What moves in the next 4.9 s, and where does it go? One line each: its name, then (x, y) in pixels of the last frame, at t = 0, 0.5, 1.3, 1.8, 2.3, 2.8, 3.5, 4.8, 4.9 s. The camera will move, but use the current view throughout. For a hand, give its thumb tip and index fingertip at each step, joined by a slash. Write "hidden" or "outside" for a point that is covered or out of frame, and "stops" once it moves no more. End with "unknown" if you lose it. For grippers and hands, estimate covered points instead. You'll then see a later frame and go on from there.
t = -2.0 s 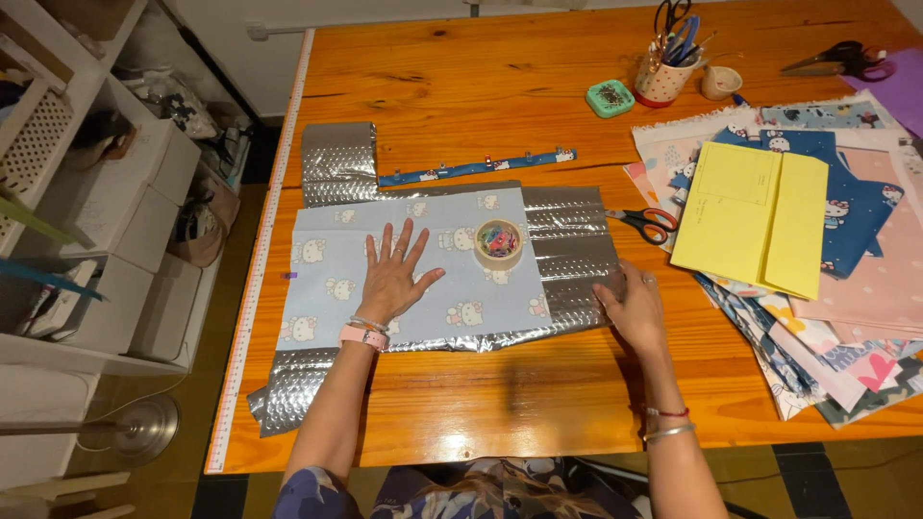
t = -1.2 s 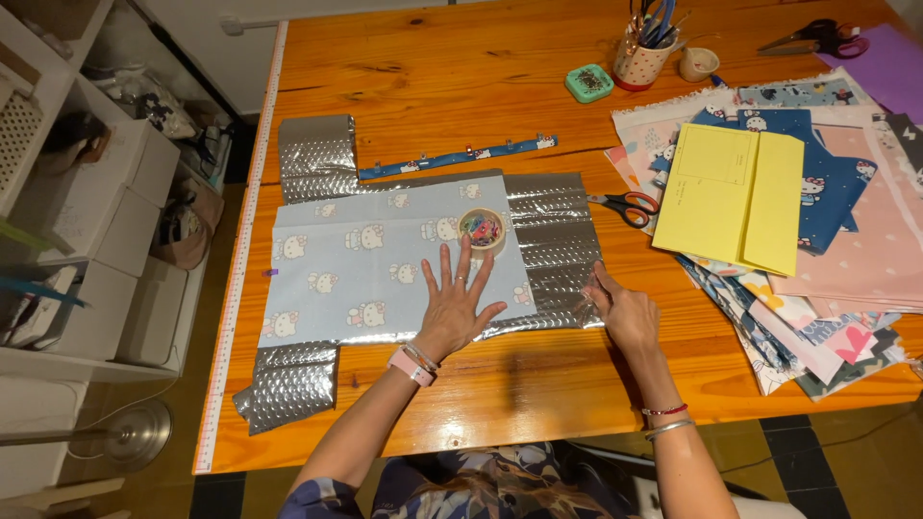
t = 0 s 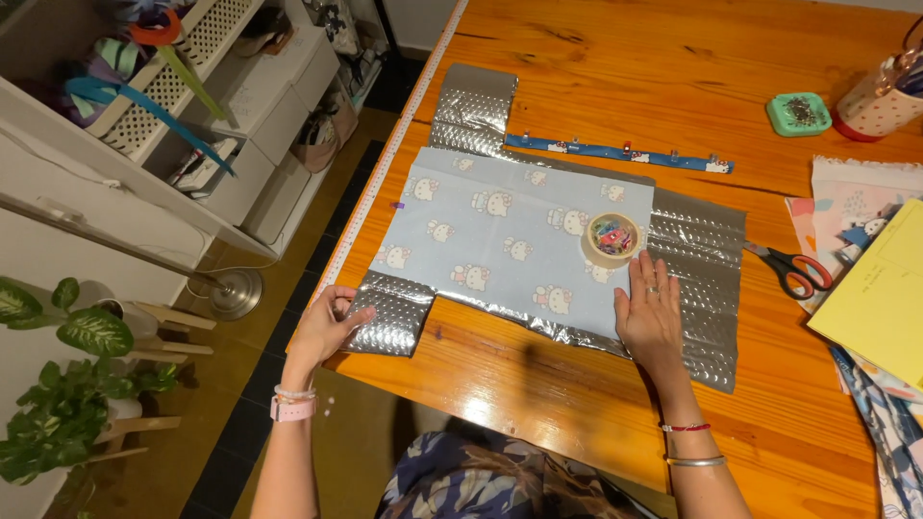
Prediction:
left hand: (375, 319)/(356, 302) (399, 307)/(427, 269) (597, 237)/(579, 200) (526, 210)/(497, 173) (508, 212)/(525, 194) (537, 221)/(524, 191) (491, 193)/(441, 171) stops
right hand: (616, 289)/(633, 261) (614, 286)/(630, 258) (618, 290)/(633, 261) (630, 285)/(640, 252) (628, 283)/(636, 257) (627, 280)/(635, 254) (636, 281)/(635, 255) stops

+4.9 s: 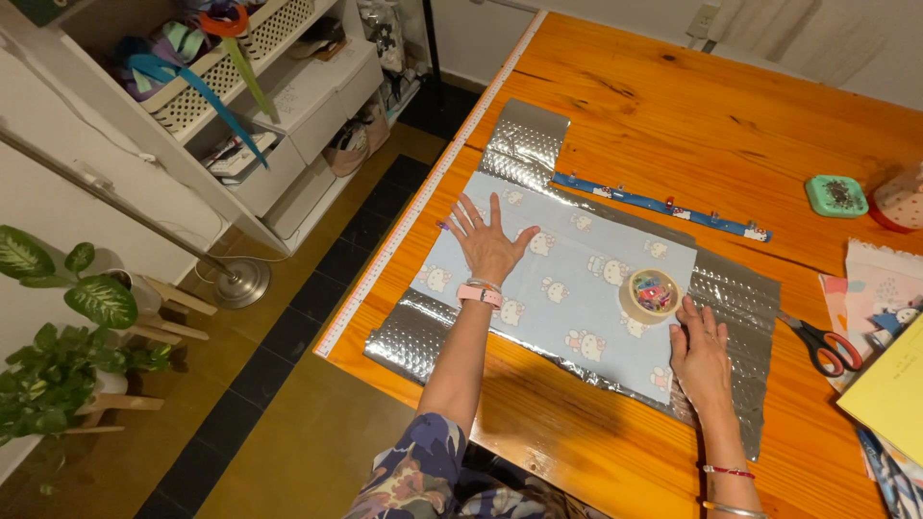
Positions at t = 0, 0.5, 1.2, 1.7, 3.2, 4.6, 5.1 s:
black and orange scissors: (818, 340) (818, 340) (818, 340) (818, 340) (695, 500) (627, 443) (637, 448)
left hand: (537, 226)/(492, 198) (541, 225)/(497, 197) (590, 266)/(581, 235) (633, 323)/(628, 271) (653, 331)/(653, 269) stops
right hand: (672, 325)/(677, 313) (676, 324)/(679, 315) (673, 331)/(674, 317) (737, 332)/(755, 311) outside (639, 457)/(596, 471) (629, 459)/(602, 458)

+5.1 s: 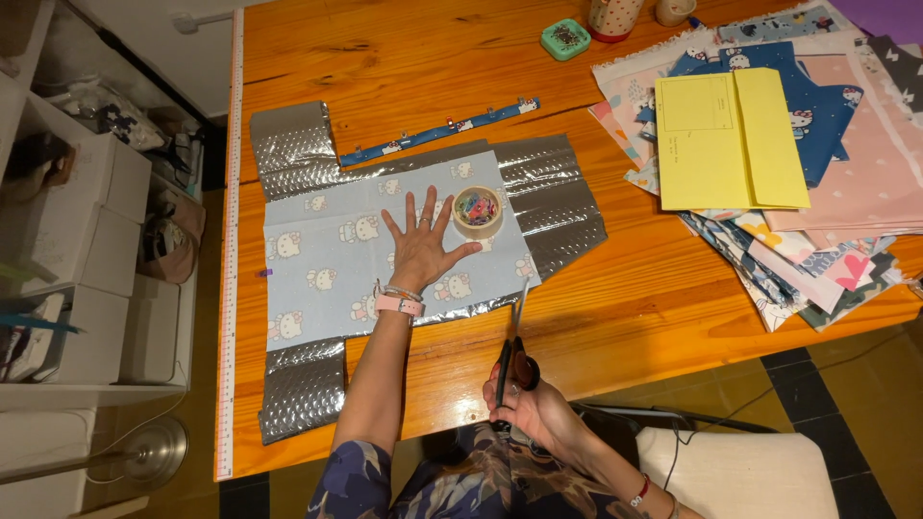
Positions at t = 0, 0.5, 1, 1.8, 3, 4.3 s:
black and orange scissors: (513, 350) (528, 341) (543, 325) (560, 329) (557, 312) (535, 253)
right hand: (512, 364)/(494, 379) (536, 345)/(516, 368) (544, 338)/(527, 354) (564, 332)/(560, 362) (550, 317)/(564, 344) (530, 250)/(541, 281)

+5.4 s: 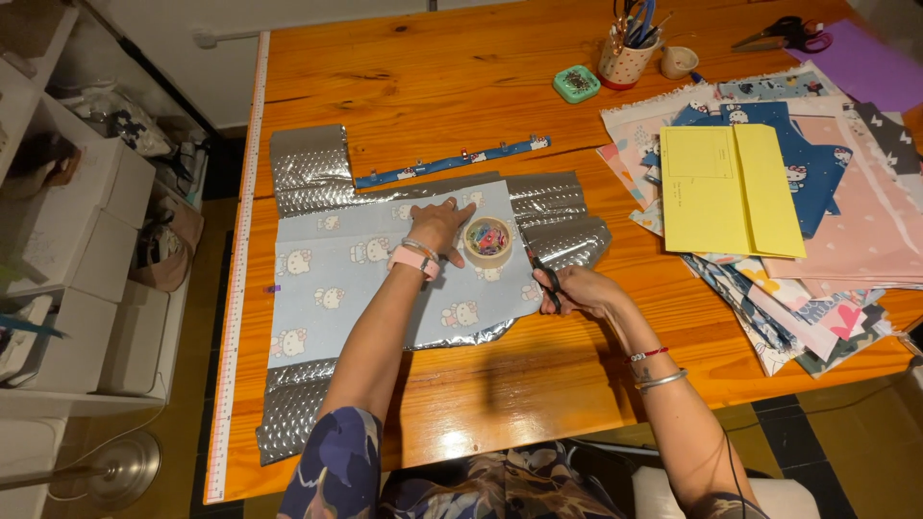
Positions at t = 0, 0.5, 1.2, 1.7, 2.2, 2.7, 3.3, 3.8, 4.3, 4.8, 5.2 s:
black and orange scissors: (539, 270) (542, 261) (538, 255) (536, 265) (531, 255) (520, 242) (514, 228) (535, 186) (489, 229) (496, 267) (486, 283)
silver insulation offcut: hidden hidden hidden hidden hidden hidden (558, 225) (614, 222) (541, 220) stops
left hand: (460, 270)/(476, 207) (458, 234)/(493, 207) (465, 230)/(506, 209) (471, 227)/(505, 209) (468, 230)/(503, 213) (467, 233)/(503, 215) (465, 236)/(500, 215) (458, 247)/(484, 216) (459, 316)/(446, 277) (436, 363)/(471, 309) (463, 341)/(469, 301)
right hand: (531, 273)/(542, 300) (529, 266)/(539, 295) (518, 257)/(536, 284) (522, 268)/(535, 296) (520, 259)/(532, 283) (509, 239)/(522, 267) (510, 236)/(523, 257) (546, 208)/(560, 201) (520, 253)/(526, 246) (510, 293)/(518, 287) (498, 308)/(507, 307)

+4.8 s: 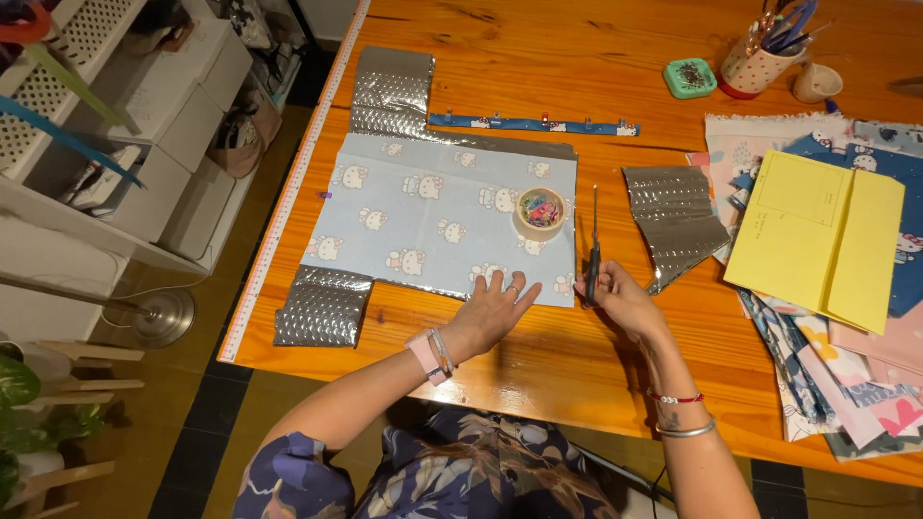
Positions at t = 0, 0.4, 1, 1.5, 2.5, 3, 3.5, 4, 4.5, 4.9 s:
black and orange scissors: (593, 252) (581, 269) (620, 318) (611, 265) (727, 355) stops
large silver insulation sheet: (437, 216) (437, 216) (427, 224) (522, 285) stops
silver insulation offcut: (674, 218) (674, 218) (674, 218) (674, 218) (674, 218) (689, 229) (887, 110) (798, 227) stops
light blue Hello Kitty fabric: (446, 218) (446, 218) (446, 218) (446, 218) (446, 218) (446, 218) (446, 218) (446, 218) (446, 218) (475, 278)
purple sewing clip: hidden hidden hidden hidden hidden hidden hidden hidden (580, 238) (604, 233)
left hand: (486, 327)/(536, 286) (519, 315)/(538, 279) (536, 313)/(536, 289) (518, 301)/(503, 267) (525, 251)/(549, 237) (534, 224)/(546, 230) (546, 214)/(561, 213) (520, 293)/(540, 220) (544, 214)/(555, 197) (566, 215)/(582, 214)
right hand: (579, 284)/(588, 280) (563, 294)/(571, 297) (648, 344)/(654, 345) (607, 296)/(640, 282) (573, 158)/(568, 150) (635, 209)/(681, 179) (876, 150)/(904, 135) (531, 250)/(532, 251) (579, 232)/(583, 235) (609, 227)/(605, 221)

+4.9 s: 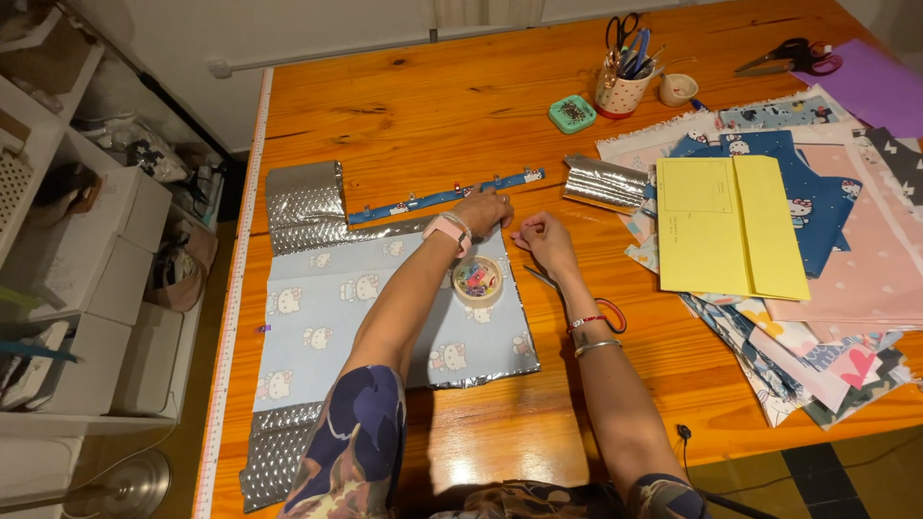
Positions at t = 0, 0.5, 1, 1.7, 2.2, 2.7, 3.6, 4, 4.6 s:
purple sewing clip: (515, 235) (520, 236) (511, 229) (495, 217) (495, 217) (495, 217) (495, 217) (495, 217) hidden
left hand: (489, 230)/(502, 225) (500, 240)/(510, 232) (495, 232)/(508, 210) (479, 337)/(484, 339) (495, 354)/(511, 306) (496, 334)/(506, 304) (528, 333)/(522, 331) (537, 335)/(524, 333) (501, 305)/(510, 303)
right hand: (523, 229)/(518, 224) (521, 238)/(531, 226) (497, 257)/(498, 253) (481, 273)/(485, 274) (471, 265)/(471, 264) (542, 305)/(536, 293) (539, 310)/(541, 304) (511, 242)/(510, 239) (489, 245)/(483, 247)

